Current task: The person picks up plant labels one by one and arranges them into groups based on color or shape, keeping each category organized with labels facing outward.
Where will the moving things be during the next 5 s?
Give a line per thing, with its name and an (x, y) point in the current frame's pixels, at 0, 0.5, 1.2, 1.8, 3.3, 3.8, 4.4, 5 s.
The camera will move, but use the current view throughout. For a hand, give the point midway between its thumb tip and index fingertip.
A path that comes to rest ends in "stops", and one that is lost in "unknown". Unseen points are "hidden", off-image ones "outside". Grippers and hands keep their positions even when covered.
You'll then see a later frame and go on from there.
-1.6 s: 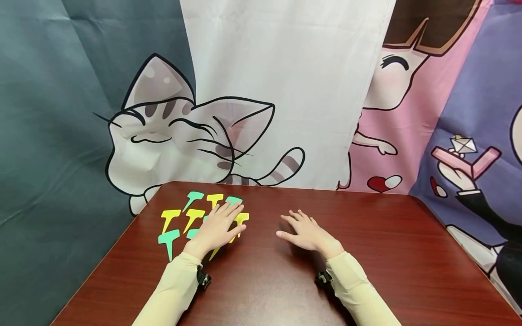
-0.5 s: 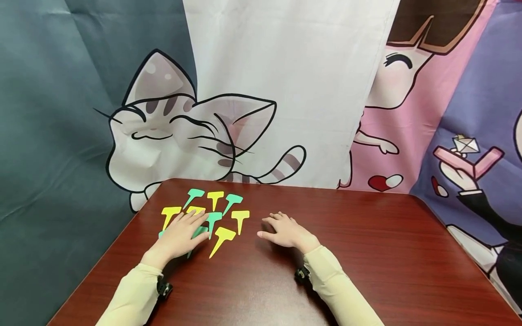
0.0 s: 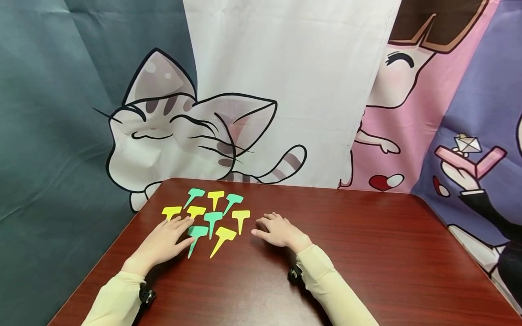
left hand: (191, 232) (178, 241) (165, 255) (160, 261) (163, 263) stops
right hand: (253, 228) (247, 228) (241, 228) (241, 227) (242, 220) (242, 221) (242, 223) (245, 225)

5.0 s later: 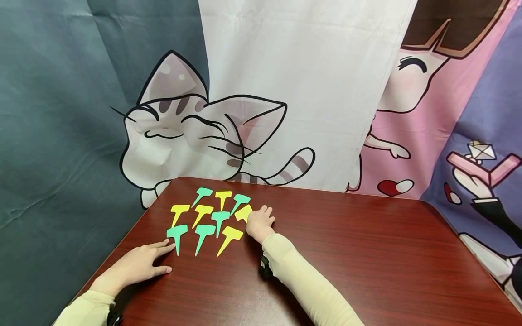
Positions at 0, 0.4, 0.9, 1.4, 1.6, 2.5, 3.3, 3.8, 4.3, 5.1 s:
yellow T-shaped plant label: (245, 214) (244, 214) (248, 213) (244, 214) (245, 214) (253, 210) (273, 208) (288, 207) (303, 207) (325, 209)
right hand: (252, 226) (251, 226) (251, 228) (251, 230) (251, 231) (258, 224) (276, 222) (291, 221) (306, 221) (330, 223)

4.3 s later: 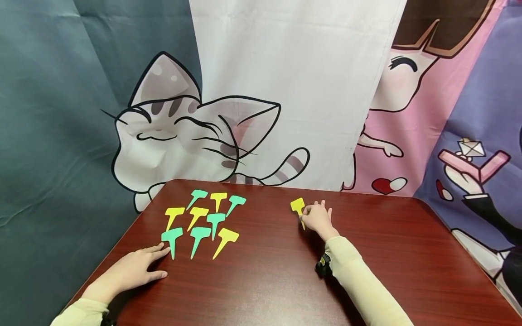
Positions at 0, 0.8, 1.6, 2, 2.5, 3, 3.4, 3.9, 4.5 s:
yellow T-shaped plant label: (299, 207) (320, 209) (340, 211) (347, 213) (351, 211) (353, 211) (354, 211) (354, 212) (354, 216)
right hand: (302, 221) (326, 222) (346, 225) (354, 225) (357, 223) (358, 222) (359, 220) (362, 224) (364, 226)

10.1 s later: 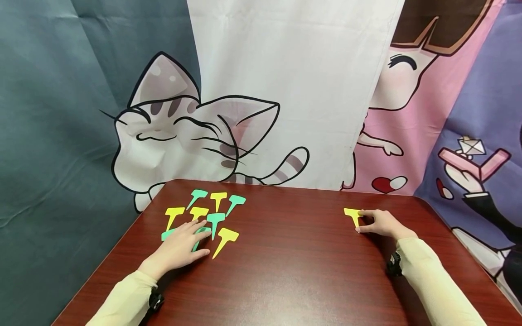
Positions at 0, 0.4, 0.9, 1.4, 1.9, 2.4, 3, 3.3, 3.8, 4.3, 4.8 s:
left hand: (208, 245) (217, 243) (219, 248) stops

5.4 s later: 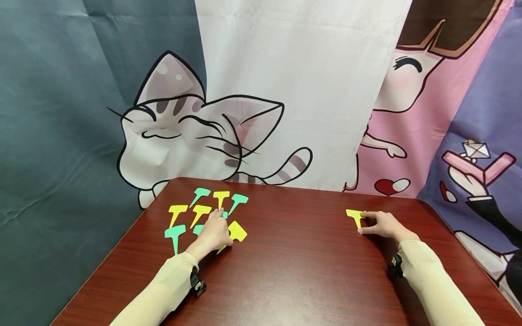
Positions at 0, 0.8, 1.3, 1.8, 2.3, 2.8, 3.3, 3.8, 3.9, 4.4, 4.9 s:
yellow T-shaped plant label: (236, 234) (240, 236) (244, 235) (258, 232) (270, 226) (287, 220) (300, 217) (313, 216) (314, 215) (322, 214) (331, 215)
left hand: (225, 243) (229, 246) (232, 245) (248, 241) (261, 235) (279, 229) (294, 225) (307, 223) (308, 222) (316, 222) (326, 221)

